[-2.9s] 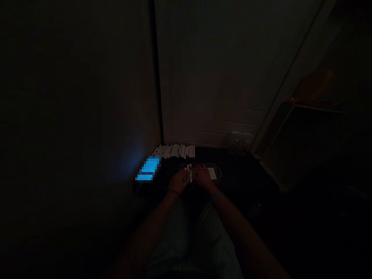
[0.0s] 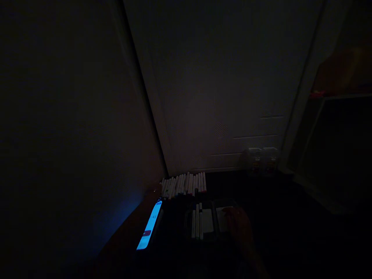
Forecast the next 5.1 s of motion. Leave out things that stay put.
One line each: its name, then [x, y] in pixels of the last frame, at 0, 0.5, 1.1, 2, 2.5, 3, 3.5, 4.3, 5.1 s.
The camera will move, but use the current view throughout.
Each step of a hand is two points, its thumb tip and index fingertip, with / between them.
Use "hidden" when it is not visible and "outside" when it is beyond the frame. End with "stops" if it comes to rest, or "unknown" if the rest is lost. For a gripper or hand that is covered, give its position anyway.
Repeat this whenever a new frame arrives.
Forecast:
white marker pen: hidden hidden [189, 183] [201, 209] [205, 216] [209, 217] stops
right hand: [231, 215]/[225, 211] [231, 215]/[225, 211] [231, 213]/[226, 209] [221, 218]/[217, 204] [217, 223]/[213, 212] [218, 220]/[218, 215] [223, 215]/[223, 215] stops

